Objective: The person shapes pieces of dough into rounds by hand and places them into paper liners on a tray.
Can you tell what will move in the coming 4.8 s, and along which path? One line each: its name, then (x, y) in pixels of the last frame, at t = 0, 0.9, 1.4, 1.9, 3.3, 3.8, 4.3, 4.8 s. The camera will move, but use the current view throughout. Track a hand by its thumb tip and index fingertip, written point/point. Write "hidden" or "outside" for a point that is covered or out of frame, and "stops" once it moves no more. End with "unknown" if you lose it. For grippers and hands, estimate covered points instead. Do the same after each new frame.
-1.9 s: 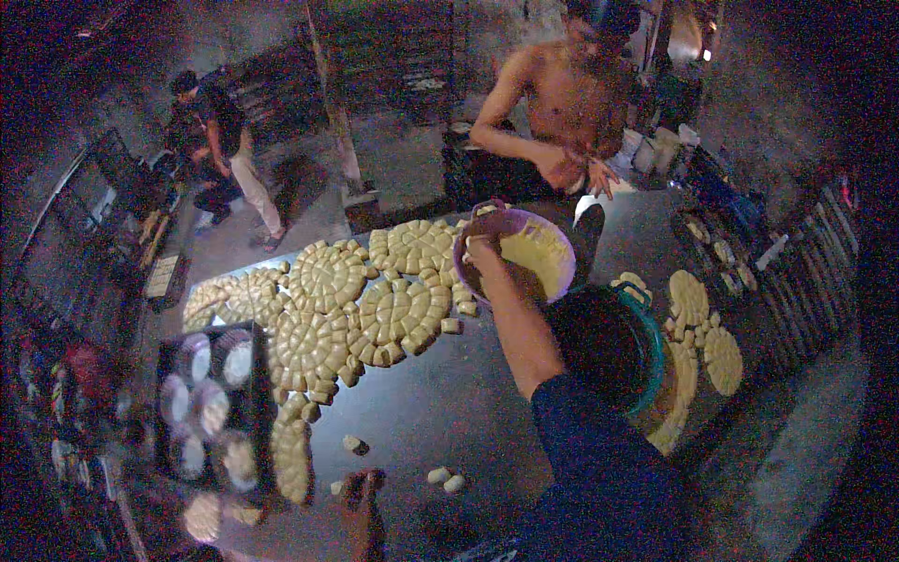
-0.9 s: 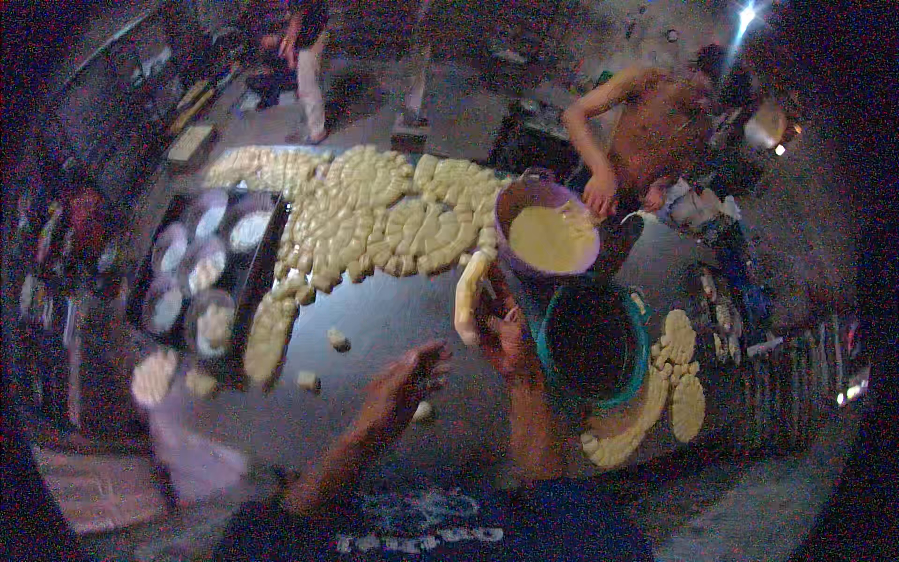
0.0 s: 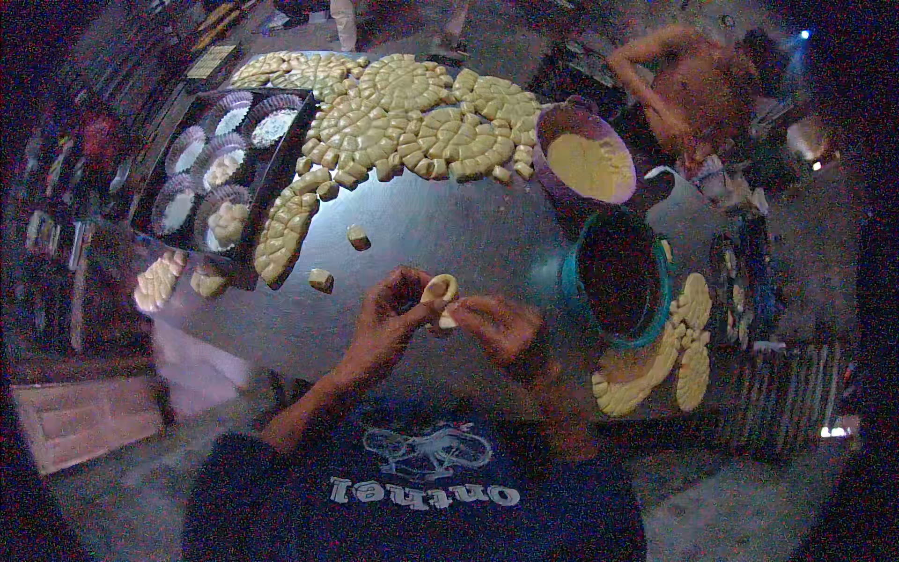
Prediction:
small pale dough piece: (440, 292) (436, 289) (438, 290) (441, 314) (446, 301) hidden hidden hidden
small pale dough piece: (358, 236) (358, 236) (358, 236) (358, 236) (359, 236) (393, 243) (444, 292) hidden
left hand: (442, 299)/(437, 289) (421, 291)/(432, 280) (431, 285)/(437, 274) (430, 312)/(438, 309) (357, 247)/(347, 231) (392, 252)/(383, 233) (434, 286)/(419, 254) (493, 317)/(488, 303)
right hand: (470, 322)/(457, 312) (443, 302)/(448, 281) (446, 297)/(451, 281) (444, 310)/(448, 297) (446, 307)/(449, 300) (424, 277)/(426, 268) (441, 299)/(433, 287) (434, 332)/(426, 307)

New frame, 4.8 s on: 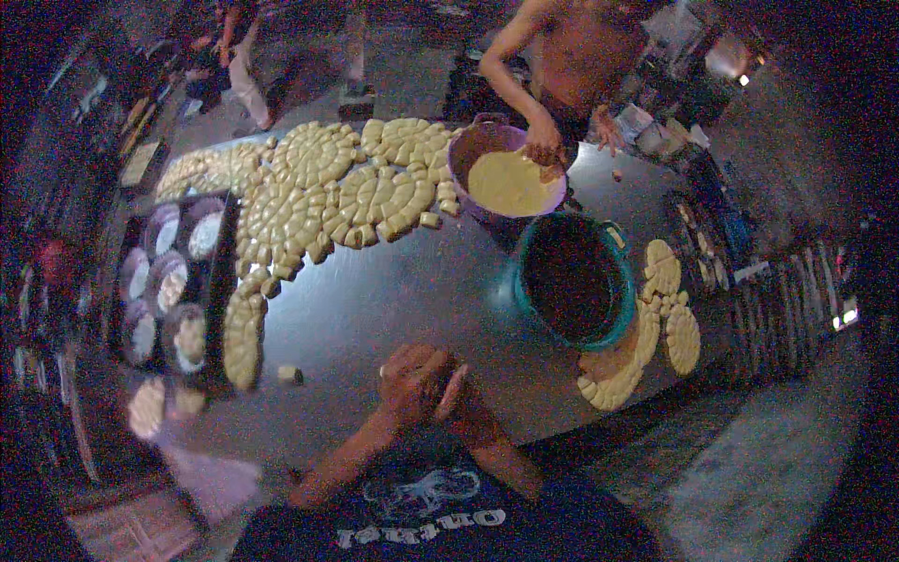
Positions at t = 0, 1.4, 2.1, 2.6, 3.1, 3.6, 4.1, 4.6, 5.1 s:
small pale dough piece: hidden (448, 152) (388, 328) (372, 370) (388, 400) (383, 370) (380, 370) (377, 376) (379, 360)
left hand: (452, 371)/(442, 360) (306, 366)/(310, 359) (381, 349)/(395, 339) (368, 359)/(370, 353) (383, 377)/(390, 381) (379, 365)/(386, 353) (385, 363)/(386, 348) (383, 359)/(394, 358) (382, 352)/(386, 354)
right hand: (402, 400)/(389, 377) (446, 148)/(445, 137) (406, 340)/(404, 278) (414, 371)/(406, 344) (418, 380)/(403, 371) (399, 376)/(391, 357) (402, 373)/(397, 361) (399, 359)/(394, 349) (393, 351)/(398, 346)

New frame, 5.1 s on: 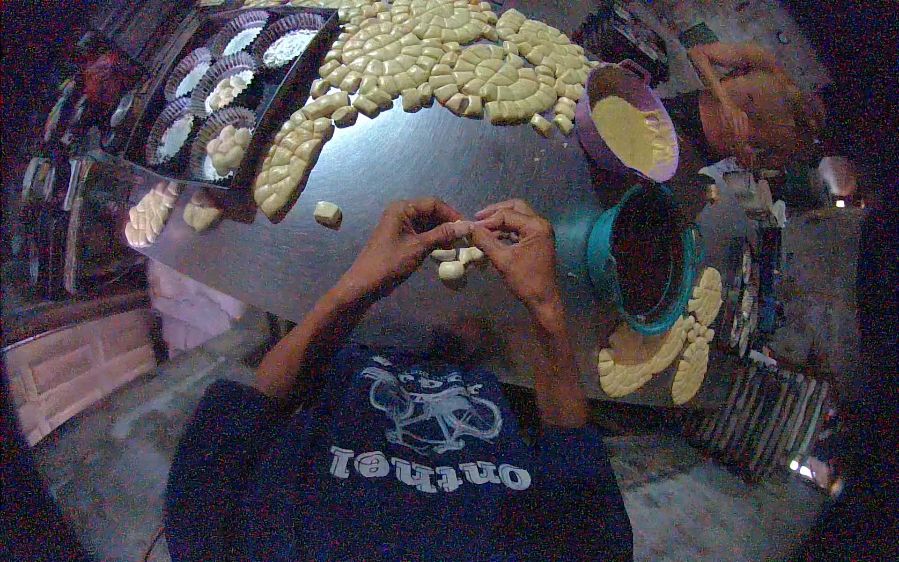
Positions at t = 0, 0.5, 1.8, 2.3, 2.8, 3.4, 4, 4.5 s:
small pale dough piece: (471, 256) (471, 256) (471, 251) (487, 226) (476, 240) (469, 245) (462, 270) (466, 289)
small pale dough piece: (465, 230) (446, 230) (431, 268) stops
left hand: (462, 226)/(461, 231) (456, 232)/(453, 192) (422, 271)/(406, 271) (469, 222)/(473, 213) (464, 240)/(471, 229) (457, 236)/(462, 236) (460, 278)/(457, 270) (457, 294)/(458, 252)
right hand: (472, 230)/(477, 228) (462, 234)/(460, 217) (486, 254)/(493, 241) (489, 235)/(496, 214) (474, 254)/(491, 225) (478, 271)/(471, 253) (467, 271)/(468, 263) (473, 283)/(469, 289)

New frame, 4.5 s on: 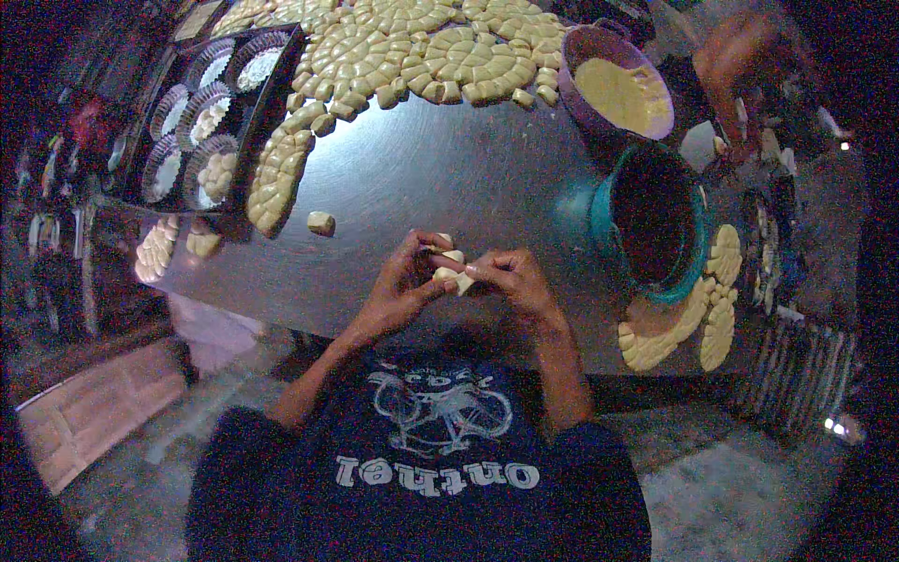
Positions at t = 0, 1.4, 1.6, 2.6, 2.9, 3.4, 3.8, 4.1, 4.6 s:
small pale dough piece: (462, 278) (459, 239) stops
small pale dough piece: (320, 222) (320, 222) (320, 222) (403, 279) (556, 151) (585, 106) (590, 102) (566, 80) (421, 197)
left hand: (454, 284)/(449, 241) (430, 265)/(425, 254) (403, 268)/(405, 258) (402, 283)/(406, 255) (415, 243)/(425, 231) (305, 286)/(299, 282) (333, 276)/(333, 271) (396, 243)/(407, 239) (377, 207)/(400, 215)
right hand: (471, 271)/(470, 278) (470, 238)/(471, 229) (481, 234)/(481, 223) (421, 280)/(418, 262) (563, 164)/(559, 133) (591, 117)/(579, 109) (599, 105)/(586, 93) (577, 96)/(568, 60) (428, 216)/(455, 152)

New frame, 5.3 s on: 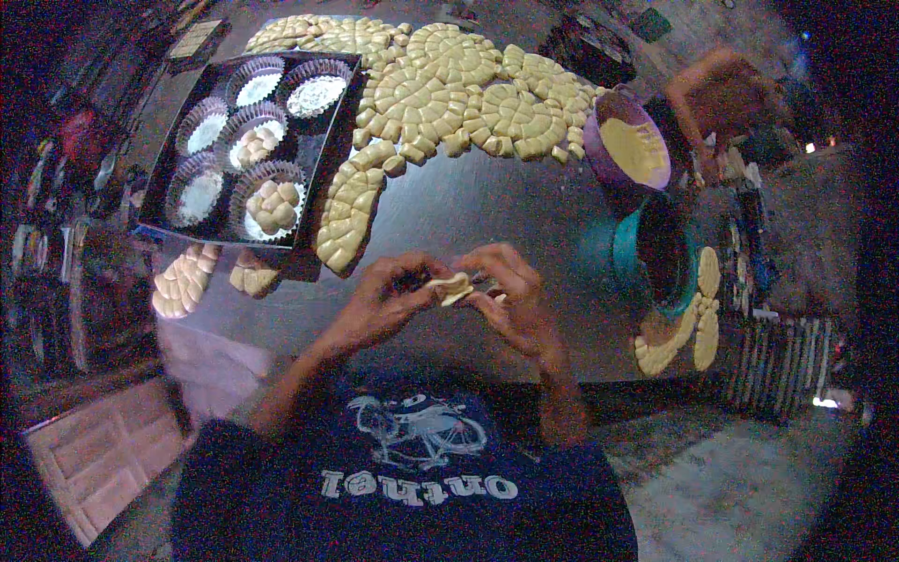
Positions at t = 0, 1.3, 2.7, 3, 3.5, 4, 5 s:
small pale dough piece: (452, 288) (445, 276) (509, 317) (520, 284) (505, 267) hidden hidden
small pale dough piece: hidden hidden hidden hidden hidden (443, 178) (476, 251)
left hand: (442, 286)/(443, 278) (436, 265)/(448, 263) (511, 317)/(508, 296) (521, 292)/(506, 248) (390, 313)/(375, 296) (365, 299)/(360, 288) (469, 244)/(459, 220)
right hand: (468, 290)/(465, 270) (451, 284)/(451, 265) (513, 321)/(512, 320) (517, 283)/(516, 266) (510, 274)/(508, 267) (441, 185)/(433, 176) (473, 264)/(473, 243)

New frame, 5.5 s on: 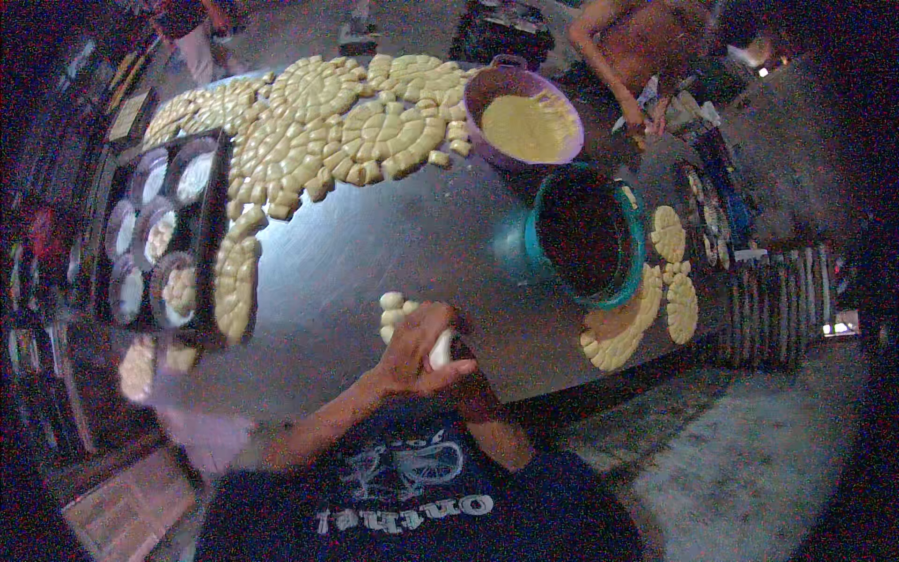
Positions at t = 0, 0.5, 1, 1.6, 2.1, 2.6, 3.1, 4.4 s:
small pale dough piece: (444, 350) (494, 133) (486, 145) (467, 148) (385, 307) (342, 315) (345, 354) (369, 379)
left hand: (467, 365)/(455, 324) (319, 342)/(317, 337) (325, 357)/(325, 353) (361, 321)/(373, 317) (359, 319)/(377, 315) (344, 324)/(339, 308) (335, 326)/(353, 326) (361, 386)/(362, 380)
right hand: (439, 327)/(432, 304) (503, 141)/(488, 129) (498, 145)/(479, 142) (480, 162)/(461, 131) (400, 327)/(402, 261) (373, 345)/(358, 335) (363, 358)/(353, 342) (377, 379)/(379, 370)

